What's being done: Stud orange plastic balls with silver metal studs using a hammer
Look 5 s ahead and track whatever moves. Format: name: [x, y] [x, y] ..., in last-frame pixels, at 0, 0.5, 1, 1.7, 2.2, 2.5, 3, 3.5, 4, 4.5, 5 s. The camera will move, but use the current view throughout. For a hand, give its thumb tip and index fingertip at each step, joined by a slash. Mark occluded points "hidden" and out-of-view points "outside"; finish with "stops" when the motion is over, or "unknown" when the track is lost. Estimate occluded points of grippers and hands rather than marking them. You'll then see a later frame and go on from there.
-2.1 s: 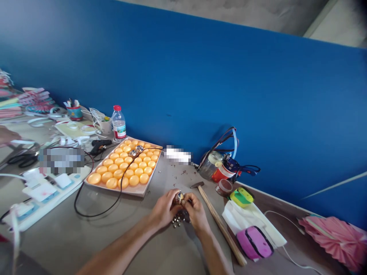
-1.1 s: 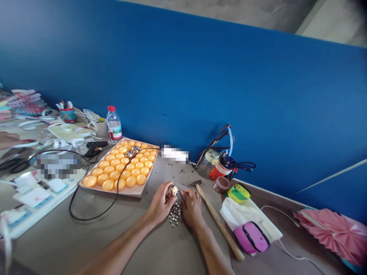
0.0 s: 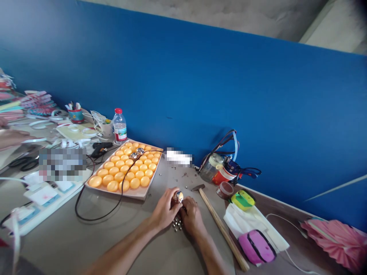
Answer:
right hand: [183, 205]/[179, 207] [181, 209]/[177, 208] [188, 203]/[182, 198] [184, 207]/[180, 209] [184, 211]/[181, 209] [187, 206]/[185, 207] [189, 200]/[188, 200] [184, 204]/[183, 204] [185, 204]/[184, 204] [190, 200]/[189, 200] [187, 206]/[184, 209]

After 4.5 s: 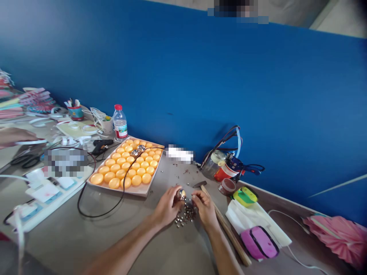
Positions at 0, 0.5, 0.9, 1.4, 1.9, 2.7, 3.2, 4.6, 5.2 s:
right hand: [192, 196]/[190, 196] [189, 203]/[186, 206] [187, 205]/[182, 203] [191, 199]/[190, 200] [189, 197]/[187, 195] [185, 200]/[187, 203] [189, 197]/[190, 198] [191, 196]/[190, 193] [186, 200]/[186, 201]

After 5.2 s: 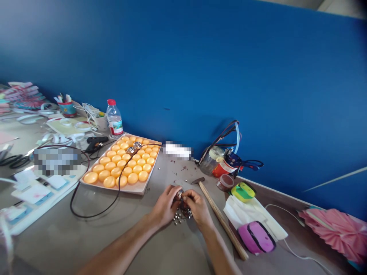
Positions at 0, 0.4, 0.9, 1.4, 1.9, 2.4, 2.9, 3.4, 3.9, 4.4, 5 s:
orange ball with silver studs: [179, 196] [179, 196] [174, 187] [172, 185] [171, 185] [167, 184] [168, 183] [168, 183] [174, 187] [178, 190] [179, 193]
hammer with wooden handle: [219, 215] [219, 215] [218, 215] [211, 210] [200, 212] [196, 212] [208, 208] [214, 216] stops
left hand: [175, 201]/[183, 189] [176, 202]/[184, 192] [174, 194]/[176, 181] [173, 191]/[172, 180] [172, 191]/[172, 181] [173, 187]/[169, 180] [172, 186]/[168, 179] [172, 187]/[169, 178] [174, 192]/[175, 181] [176, 196]/[180, 184] [176, 199]/[183, 187]
right hand: [183, 197]/[183, 198] [183, 198]/[185, 199] [202, 192]/[203, 188] [200, 192]/[196, 188] [190, 195]/[185, 196] [191, 195]/[186, 197] [198, 190]/[195, 188] [203, 193]/[202, 189] [190, 197]/[185, 197] [189, 192]/[190, 193] [185, 195]/[185, 196]

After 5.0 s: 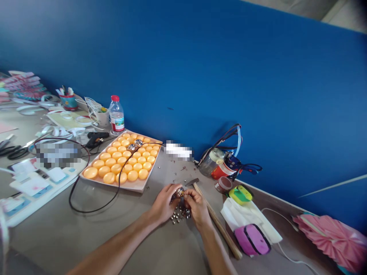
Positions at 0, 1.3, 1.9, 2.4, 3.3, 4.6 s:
right hand: [185, 195]/[184, 196] [189, 193]/[188, 192] [185, 200]/[179, 198] [192, 192]/[187, 188] [194, 192]/[195, 191] [183, 194]/[183, 195]

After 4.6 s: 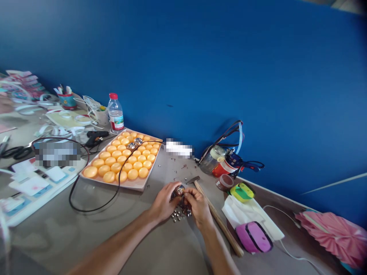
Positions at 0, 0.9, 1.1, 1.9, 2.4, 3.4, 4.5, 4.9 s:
left hand: [177, 197]/[182, 184] [178, 199]/[184, 188] [175, 192]/[178, 180] [175, 190]/[176, 179] [175, 191]/[176, 179] [176, 192]/[177, 180] [178, 196]/[181, 184] [178, 197]/[181, 184]
right hand: [184, 193]/[184, 193] [183, 193]/[186, 195] [190, 192]/[189, 190] [194, 202]/[188, 201] [195, 196]/[191, 196] [189, 193]/[187, 194] [186, 192]/[186, 193] [186, 192]/[185, 194]

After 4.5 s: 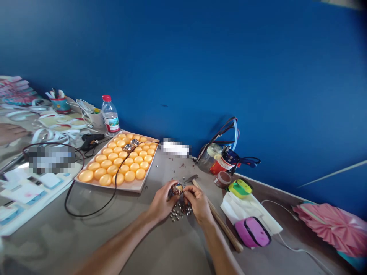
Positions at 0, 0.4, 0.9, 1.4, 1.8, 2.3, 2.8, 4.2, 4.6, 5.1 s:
orange ball with silver studs: [177, 189] [178, 190] [178, 193] [178, 190] [174, 186] [171, 183] [168, 182] [168, 181] stops
hammer with wooden handle: [214, 211] [214, 211] [214, 211] [214, 211] [213, 211] [204, 206] [198, 207] [216, 210] stops
pile of silver metal studs: [181, 209] [181, 209] [181, 209] [181, 209] [181, 209] [181, 209] [181, 209] [181, 209] [175, 207] [172, 206]
left hand: [176, 195]/[179, 183] [176, 196]/[179, 184] [176, 197]/[180, 187] [177, 195]/[179, 184] [175, 191]/[175, 181] [172, 189]/[172, 179] [172, 185]/[169, 177] [172, 186]/[169, 178] [172, 186]/[169, 177] [170, 182]/[166, 174]
right hand: [184, 191]/[184, 192] [184, 191]/[183, 193] [183, 194]/[184, 196] [193, 188]/[193, 188] [201, 193]/[200, 189] [195, 189]/[192, 194] [192, 191]/[190, 198] [205, 190]/[205, 187] [186, 193]/[184, 181] [177, 198]/[178, 181]

